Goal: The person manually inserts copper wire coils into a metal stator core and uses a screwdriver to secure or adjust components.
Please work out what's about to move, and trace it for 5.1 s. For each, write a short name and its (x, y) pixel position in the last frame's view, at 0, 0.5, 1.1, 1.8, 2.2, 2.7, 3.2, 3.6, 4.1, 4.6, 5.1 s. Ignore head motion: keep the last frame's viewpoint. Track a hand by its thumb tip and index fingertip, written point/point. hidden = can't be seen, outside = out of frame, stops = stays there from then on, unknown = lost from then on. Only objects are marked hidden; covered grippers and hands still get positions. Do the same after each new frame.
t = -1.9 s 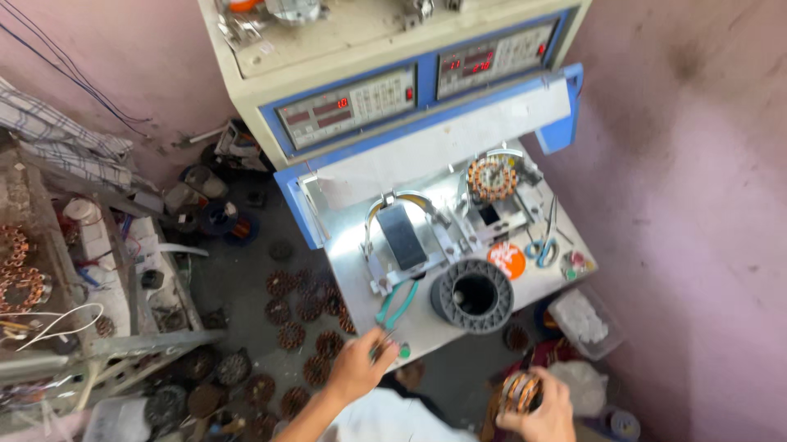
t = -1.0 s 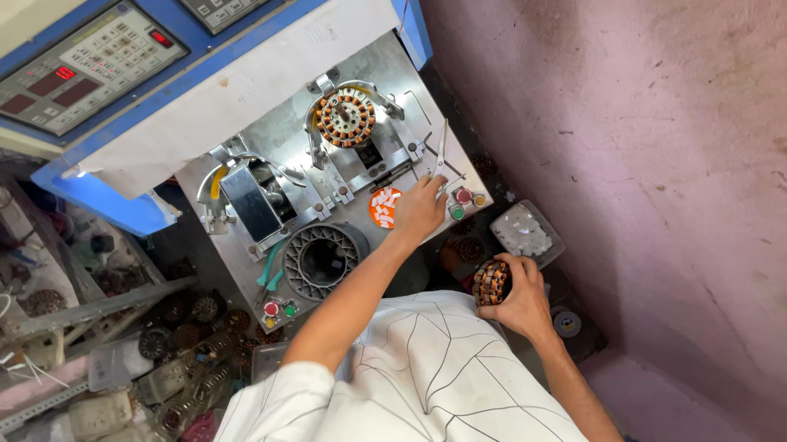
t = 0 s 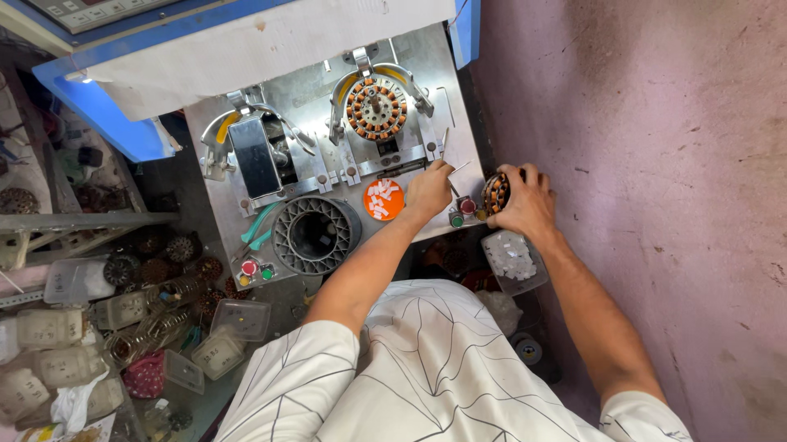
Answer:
copper-wound stator with brassy core: (491, 195) (432, 247) (191, 300) (221, 278) (256, 251) (209, 150) (222, 146) (220, 138) (214, 160) stops
copper-wound stator with dark core: (502, 193) (446, 243) (209, 296) (242, 276) (275, 250) (225, 148) (232, 145) (232, 137) (268, 246) (289, 263) (303, 270)
green-handled screwdriver: (450, 176) (252, 240) (88, 240) (207, 194) (144, 230) (84, 257) (79, 241) (145, 226) (170, 208) (128, 231) (207, 273)
black smartphone: (255, 157) (255, 157) (255, 157) (241, 157) (183, 194) (140, 215) (143, 205) (191, 199) (211, 192) (181, 203) (181, 203)
grey ribbed plastic spool: (314, 235) (314, 235) (314, 235) (314, 235) (314, 235) (314, 235) (314, 235) (314, 235) (314, 235) (314, 235) (301, 263)
left hand: (445, 182)/(452, 172) (313, 231)/(307, 222) (162, 219)/(164, 220) (252, 182)/(251, 176) (190, 228)/(197, 220) (155, 243)/(169, 240) (153, 232)/(170, 223) (198, 221)/(201, 214) (216, 213)/(208, 204) (177, 222)/(173, 214) (264, 261)/(263, 249)
right hand: (491, 226)/(504, 169) (430, 279)/(442, 219) (196, 330)/(174, 261) (228, 316)/(209, 247) (268, 286)/(244, 222) (219, 188)/(180, 135) (224, 180)/(201, 125) (225, 172)/(193, 116) (249, 280)/(244, 207) (268, 296)/(263, 226) (330, 265)/(349, 223)

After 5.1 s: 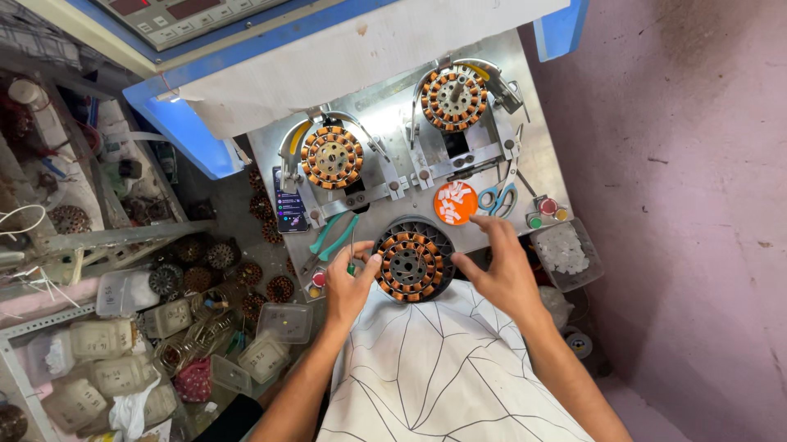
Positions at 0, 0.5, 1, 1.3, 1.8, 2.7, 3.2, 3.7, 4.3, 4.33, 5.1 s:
copper-wound stator with dark core: (409, 265) (422, 255) (416, 255) (412, 260) (424, 259) (416, 254) stops
green-handled screwdriver: (350, 266) (376, 243) (375, 251) (381, 255) (429, 240) (367, 232) (368, 245) stops
short steel shaft: hidden hidden hidden hidden hidden (470, 171) (470, 171) (480, 185) (408, 270) (408, 267) (398, 257)
left hand: (377, 256)/(372, 245) (400, 230)/(398, 221) (398, 246)/(388, 240) (397, 256)/(391, 247) (431, 246)/(433, 229) (365, 246)/(366, 231) (333, 238)/(329, 236) (303, 189)/(269, 167) (373, 265)/(376, 236) (386, 271)/(385, 235) (393, 264)/(386, 261)
right hand: (454, 258)/(473, 215) (458, 268)/(459, 242) (436, 270)/(412, 244) (420, 255)/(414, 246) (491, 240)/(487, 236) (481, 188)/(479, 179) (482, 177)/(481, 170) (496, 199)/(501, 189) (445, 281)/(449, 270) (451, 279)/(454, 268) (422, 298)/(435, 218)

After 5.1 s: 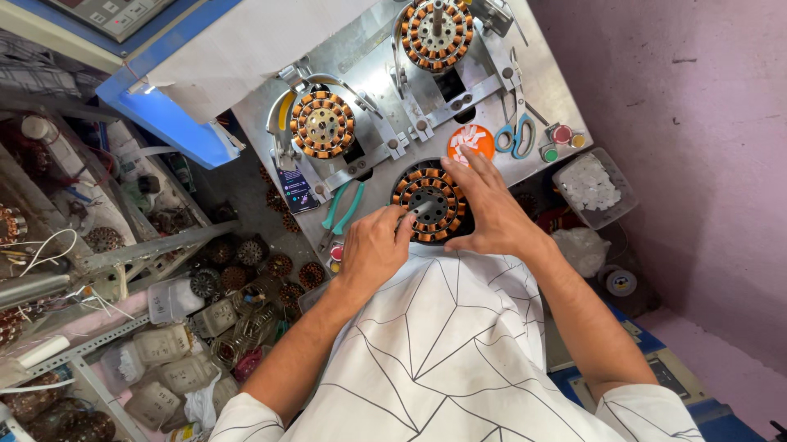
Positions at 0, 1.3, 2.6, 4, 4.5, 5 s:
copper-wound stator with dark core: (429, 204) (446, 215) (434, 206) (435, 198) (435, 198) (430, 204)
green-handled screwdriver: (384, 210) (384, 210) (384, 210) (393, 209) (442, 255) (454, 230)
grey ribbed plastic spool: (434, 200) (434, 200) (434, 200) (469, 191) (435, 197) (435, 197)
short steel shaft: (416, 211) (427, 213) (431, 206) (441, 198) (441, 198) (446, 202)
left hand: (412, 218)/(404, 217) (409, 224)/(409, 211) (406, 216)/(407, 179) (396, 219)/(389, 200) (389, 247)/(381, 240) (407, 208)/(427, 175)
right hand: (449, 249)/(447, 161) (427, 250)/(464, 227) (442, 252)/(447, 171) (470, 228)/(474, 213) (419, 243)/(425, 235) (440, 217)/(470, 223)

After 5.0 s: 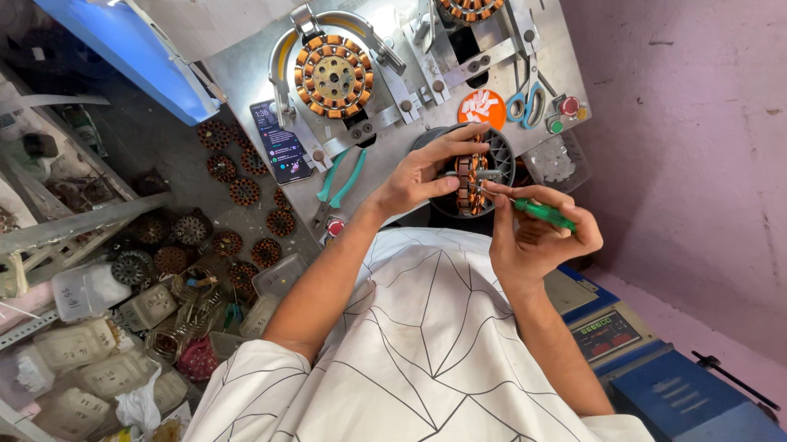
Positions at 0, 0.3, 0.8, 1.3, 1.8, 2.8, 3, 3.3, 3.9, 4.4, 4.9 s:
copper-wound stator with dark core: (470, 179) (470, 182) (473, 182) (474, 188) (468, 178) (442, 147) (448, 132) (447, 136) (447, 136) (447, 157) (449, 155)
green-handled screwdriver: (536, 211) (507, 224) (547, 185) (524, 151) (541, 102) (522, 106) (553, 139) (532, 220) (479, 230) (475, 201) (457, 200)
grey ribbed plastic spool: (469, 171) (469, 171) (469, 171) (469, 171) (469, 171) (452, 142) (459, 127) (441, 144) stops
short steel shaft: (475, 176) (476, 178) (479, 183) (477, 182) (475, 180) (450, 147) (457, 131) (443, 139) (443, 139) (450, 153) (456, 153)
small white insulation piece: hidden hidden hidden hidden hidden (509, 101) (526, 126) (488, 189) (442, 218) (438, 167) (434, 159)
left hand: (456, 184)/(481, 148) (459, 187)/(479, 163) (462, 181)/(485, 161) (467, 182)/(486, 164) (487, 219)/(487, 130) (469, 181)/(458, 111) (476, 176)/(475, 92) (483, 194)/(482, 166) (432, 217)/(433, 212) (415, 168)/(439, 133) (424, 167)/(440, 141)
right hand: (501, 194)/(557, 204) (490, 205)/(525, 232) (509, 177)/(563, 168) (499, 164)/(536, 125) (530, 91)/(528, 80) (510, 102)/(515, 98) (525, 130)/(537, 121) (498, 198)/(504, 192) (448, 215)/(451, 211) (442, 172)/(447, 165) (439, 167)/(439, 160)

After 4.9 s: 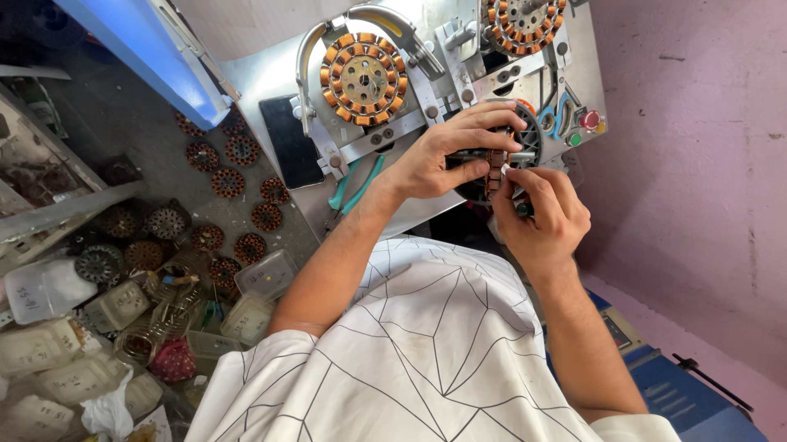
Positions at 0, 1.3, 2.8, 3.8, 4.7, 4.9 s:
copper-wound stator with dark core: (497, 160) (487, 153) (492, 162) (495, 172) (516, 158) (517, 155)
green-handled screwdriver: (523, 207) (529, 134) (591, 185) (585, 174) (599, 130) (551, 115)
short steel shaft: (502, 157) hidden (507, 160) (506, 169) (528, 160) (529, 156)
small white insulation piece: (505, 168) (486, 156) hidden hidden hidden hidden
left hand: (493, 174)/(515, 151) (490, 165)/(513, 115) (511, 207)/(512, 114) (488, 167)/(505, 118) (490, 149)/(504, 97) (475, 152)/(474, 108)
right hand: (508, 176)/(513, 170) (494, 155)/(500, 142) (556, 180)/(622, 169) (544, 160)/(602, 166) (584, 122)/(577, 109) (526, 131)/(530, 124)

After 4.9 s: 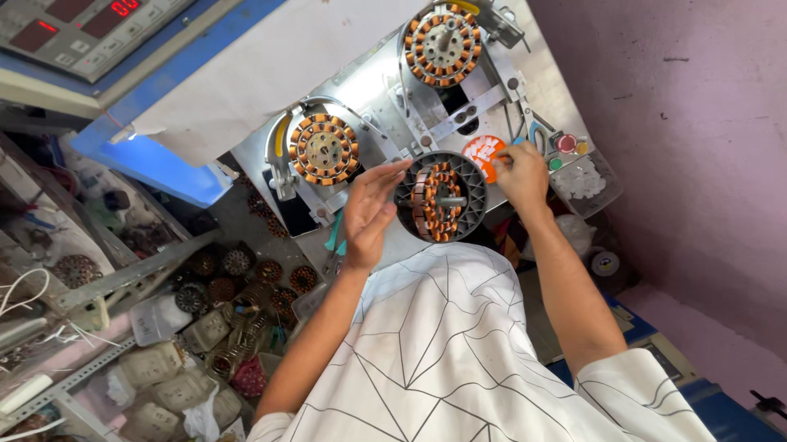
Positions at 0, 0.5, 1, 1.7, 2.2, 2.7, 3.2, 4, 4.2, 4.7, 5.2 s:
copper-wound stator with dark core: (435, 201) (441, 196) (437, 191) (437, 191) (442, 208) (452, 208) (447, 206) (448, 208) (447, 209) (448, 210) (440, 212)
green-handled screwdriver: (518, 144) (518, 187) (518, 263) (442, 279) (441, 259) (440, 258) (435, 256) (465, 217) (467, 208) (469, 204) (455, 220)
short steel shaft: (446, 201) (454, 197) (430, 205) (396, 216) (418, 214) (423, 206) (410, 207) (390, 209) (385, 209) stops
small white insulation piece: hidden (483, 154) (481, 239) (409, 254) (414, 225) (420, 218) (416, 218) (422, 217) (430, 218) (434, 219) (420, 224)
left hand: (393, 203)/(392, 163) (426, 219)/(418, 192) (476, 233)/(473, 220) (400, 258)/(396, 248) (432, 244)/(406, 188) (412, 213)/(422, 197) (408, 215)/(414, 202) (407, 219)/(412, 196) (408, 228)/(413, 195) (408, 234)/(410, 196) (404, 236)/(410, 198)
right hand: (495, 162)/(499, 155) (486, 156)/(487, 153) (495, 237)/(495, 235) (422, 255)/(421, 248) (421, 229)/(420, 223) (426, 223)/(423, 221) (421, 225)/(417, 223) (427, 217)/(428, 206) (432, 214)/(435, 202) (437, 217)/(439, 207) (423, 221)/(426, 212)

